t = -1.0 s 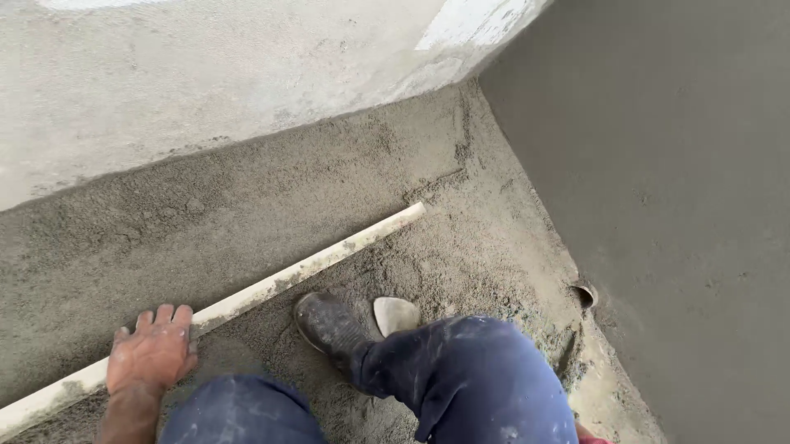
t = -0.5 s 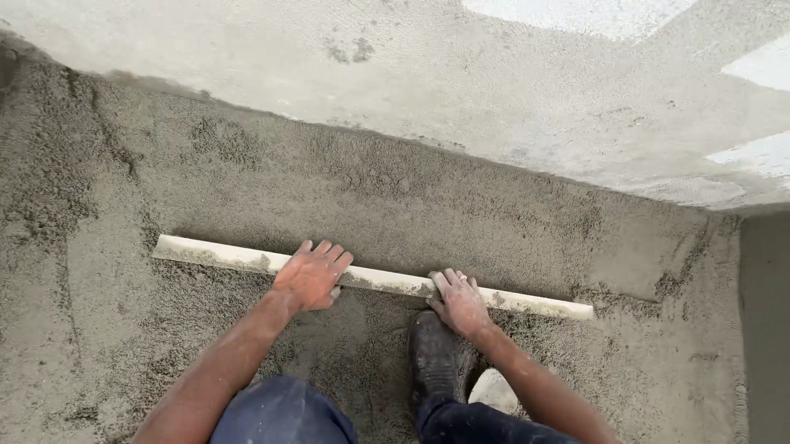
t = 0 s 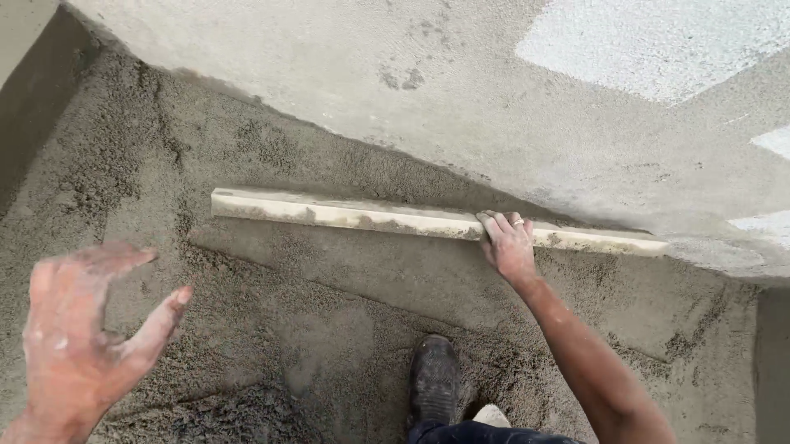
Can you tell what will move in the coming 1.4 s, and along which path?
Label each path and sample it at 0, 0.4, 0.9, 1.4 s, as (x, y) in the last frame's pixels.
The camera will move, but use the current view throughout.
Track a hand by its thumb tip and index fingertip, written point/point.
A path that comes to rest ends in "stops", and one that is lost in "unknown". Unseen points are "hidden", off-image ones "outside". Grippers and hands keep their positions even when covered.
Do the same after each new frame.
long pale screed straightedge: (432, 224) (435, 171) (417, 171) (379, 160)
left hand: (189, 301)/(151, 263) (163, 414)/(122, 367) unknown
right hand: (484, 235)/(481, 214) (485, 210)/(492, 187) (447, 199)/(451, 169) (421, 185)/(423, 157)

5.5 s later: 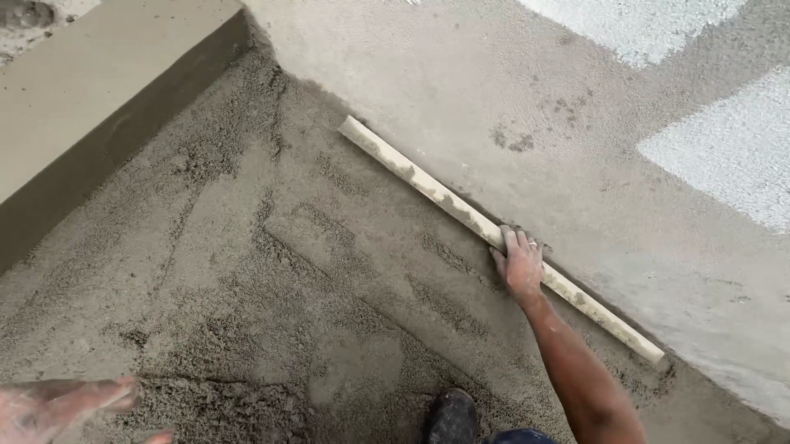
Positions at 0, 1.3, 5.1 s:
long pale screed straightedge: (491, 233) (428, 292) (511, 340)
right hand: (494, 255)/(507, 230) (432, 308)/(435, 276) (527, 360)/(525, 341)

